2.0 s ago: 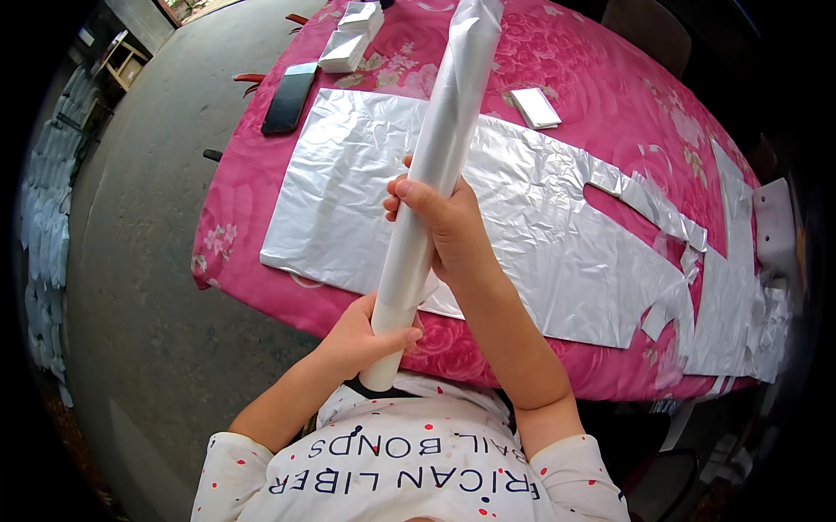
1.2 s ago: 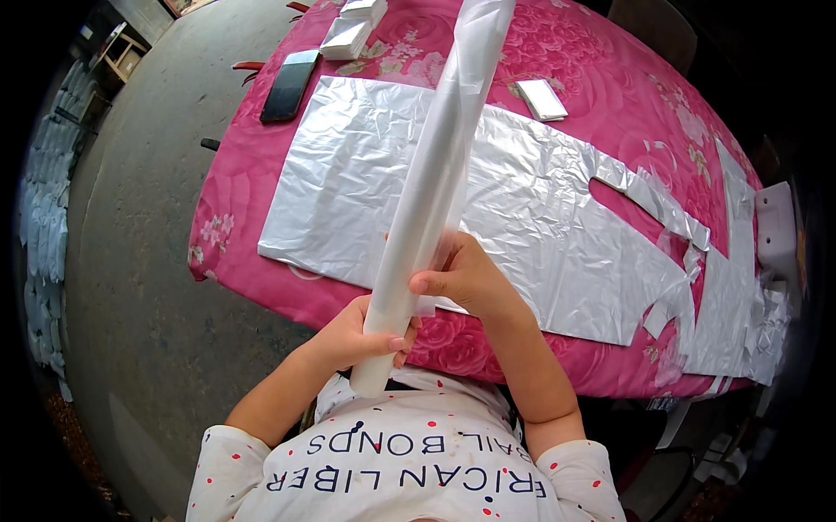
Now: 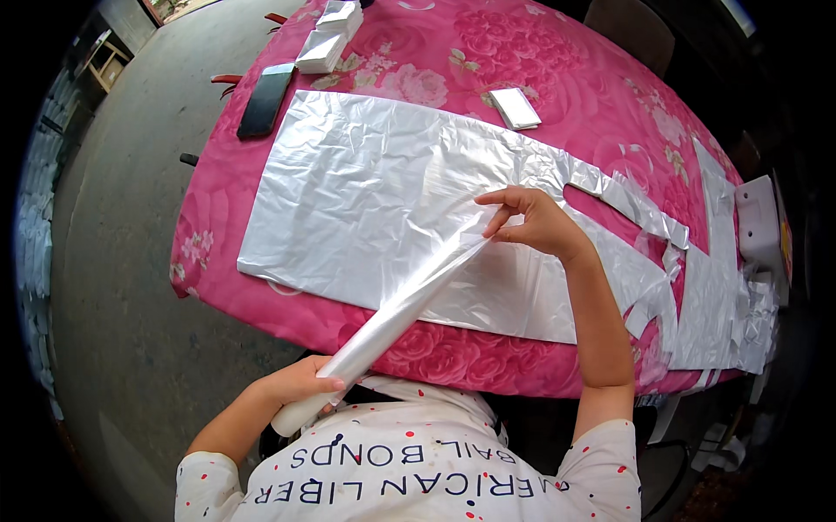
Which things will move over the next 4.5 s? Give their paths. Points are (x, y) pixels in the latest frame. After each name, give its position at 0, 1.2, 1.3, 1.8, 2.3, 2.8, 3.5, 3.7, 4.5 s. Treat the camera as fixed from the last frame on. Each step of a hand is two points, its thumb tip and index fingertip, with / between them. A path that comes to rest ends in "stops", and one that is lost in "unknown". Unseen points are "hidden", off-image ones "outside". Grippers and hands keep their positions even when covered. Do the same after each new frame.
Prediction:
white plastic tube: (381, 331) (356, 382) (402, 364) (444, 264) (444, 264) (564, 194) (483, 164) stops
thin translucent plastic sheet: (425, 281) (517, 239) (494, 250) (474, 220) (469, 221) (461, 242) (453, 261) (450, 266) (463, 284)
left hand: (347, 388)/(356, 380) (298, 415)/(315, 396) (326, 390)/(338, 359) (437, 344)/(457, 310) (435, 374)/(465, 322) (440, 377)/(465, 328) (427, 373)/(447, 347) (415, 372)/(432, 356) (436, 296)/(441, 251)
right hand: (497, 237)/(478, 205) (579, 174)/(577, 177) (555, 170)/(552, 172) (503, 168)/(502, 171) (489, 237)/(492, 206) (582, 258)/(595, 230) (512, 190)/(511, 157) (489, 267)/(471, 239) (475, 279)/(468, 272)

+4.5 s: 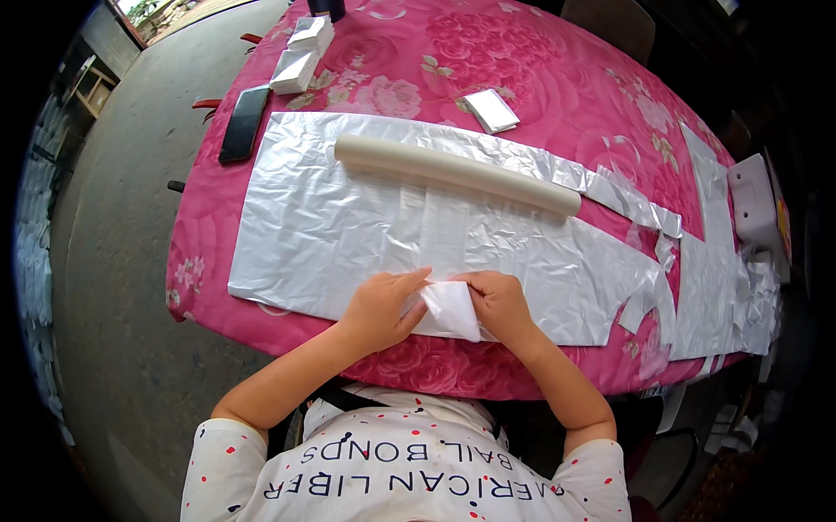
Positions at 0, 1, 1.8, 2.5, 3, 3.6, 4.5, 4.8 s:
thin translucent plastic sheet: (448, 294) (445, 242) (442, 254) (450, 254) (435, 255) (469, 190) (508, 113) (508, 113)
left hand: (421, 307)/(423, 263) (427, 277)/(439, 247) (423, 270)/(405, 222) (472, 307)/(450, 230) (391, 338)/(401, 314) (332, 394)/(334, 390) (359, 369)/(365, 355) (439, 337)/(447, 294)
right hand: (460, 288)/(453, 281) (465, 269)/(448, 238) (462, 259)/(462, 272) (458, 271)/(471, 274) (427, 254)/(431, 213) (325, 391)/(309, 365) (491, 192)/(488, 179) (474, 308)/(481, 268)

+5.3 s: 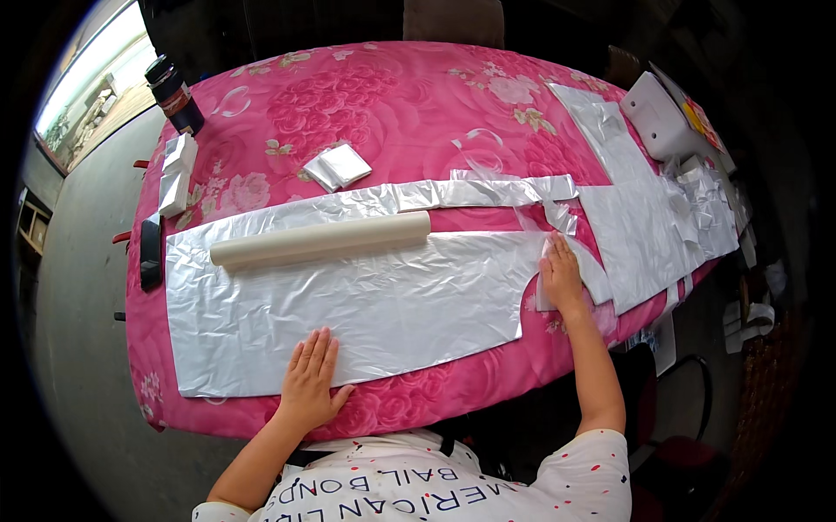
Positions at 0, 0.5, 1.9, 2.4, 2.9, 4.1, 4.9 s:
white plastic tube: (320, 239) (320, 239) (396, 305) (408, 311) stops
thin translucent plastic sheet: (366, 294) (380, 293) (318, 304) (338, 295) (339, 294) (396, 245) (357, 277)
right hand: (543, 261)/(549, 238) (567, 256)/(572, 247) (404, 417)/(430, 404) (422, 425)/(436, 415) (412, 373)/(429, 370) (450, 134)/(417, 115) (361, 354)/(343, 326)

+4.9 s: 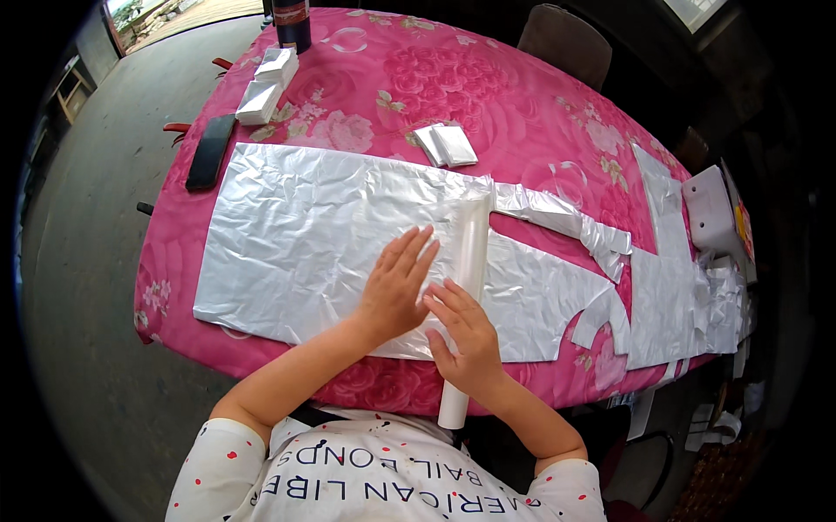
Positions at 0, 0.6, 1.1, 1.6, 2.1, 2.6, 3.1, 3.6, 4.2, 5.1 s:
white plastic tube: (465, 308) (457, 308) (455, 307) (458, 306) (451, 305) (450, 302) (344, 279) (286, 274) (255, 268) (333, 277)
thin translucent plastic sheet: (425, 254) (418, 245) (368, 250) (374, 252) (408, 258) (417, 262) (340, 253) (285, 235) (248, 236) (336, 245)
left hand: (430, 286)/(436, 241) (414, 210)/(422, 198) (260, 223)/(265, 219) (294, 262)/(315, 240) (435, 171)/(446, 196) (385, 191)/(390, 185) (239, 295)/(240, 274) (246, 364)/(236, 338) (227, 390)/(271, 345) (313, 395)/(333, 360)
right hand: (427, 332)/(425, 299) (438, 345)/(435, 322) (435, 347)/(430, 327) (438, 346)/(433, 329) (435, 350)/(428, 328) (466, 352)/(465, 310) (313, 369)/(290, 329) (264, 277)/(247, 239) (230, 216)/(237, 205) (324, 199)/(335, 183)

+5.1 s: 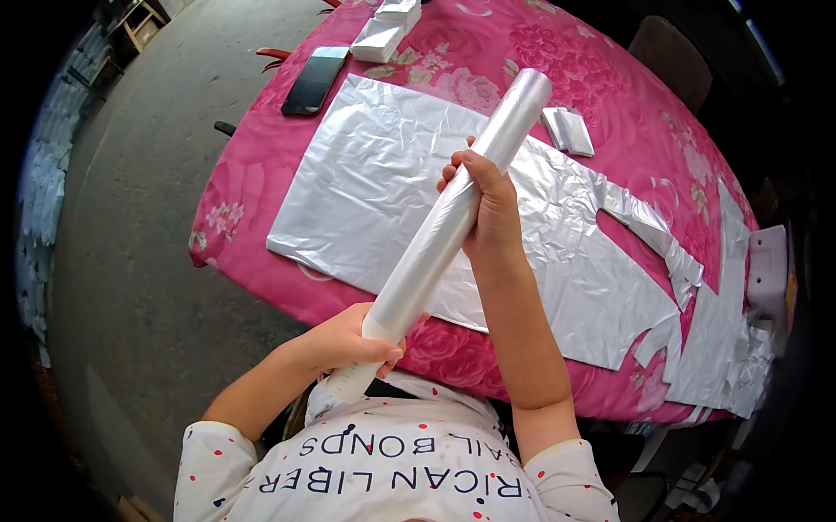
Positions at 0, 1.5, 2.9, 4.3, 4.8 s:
white plastic tube: (441, 235) (396, 307) (486, 265) (495, 235) (513, 185)
thin translucent plastic sheet: (460, 202) (427, 267) (499, 235) (468, 278) (469, 282)
left hand: (403, 357)/(423, 322) (354, 354)/(368, 360) (455, 367)/(487, 316) (442, 393)/(474, 349) (421, 377)/(441, 364)
right hand: (469, 152)/(469, 139) (496, 200)/(491, 204) (541, 177)/(539, 177) (507, 253)/(497, 222) (497, 302)/(480, 277)

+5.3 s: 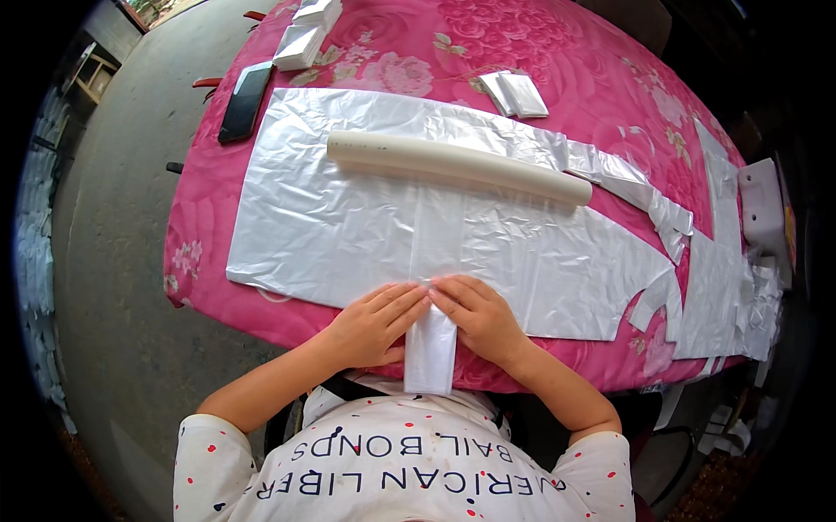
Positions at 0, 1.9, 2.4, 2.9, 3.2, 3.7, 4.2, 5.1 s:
thin translucent plastic sheet: (434, 287) (438, 280) (438, 255) (440, 250) (443, 252) (439, 253) (356, 323) (526, 100)
left hand: (405, 342)/(425, 302) (406, 319)/(433, 296) (420, 268)/(396, 219) (439, 286)/(452, 243) (459, 303)/(440, 224) (428, 286)/(404, 221) (332, 373)/(341, 366) (376, 342)/(380, 314)
right hand: (451, 315)/(435, 294) (462, 311)/(442, 298) (456, 261)/(461, 273) (456, 255)/(461, 272) (451, 262)/(464, 273) (481, 275)/(494, 264) (324, 336)/(329, 281) (531, 93)/(536, 92)

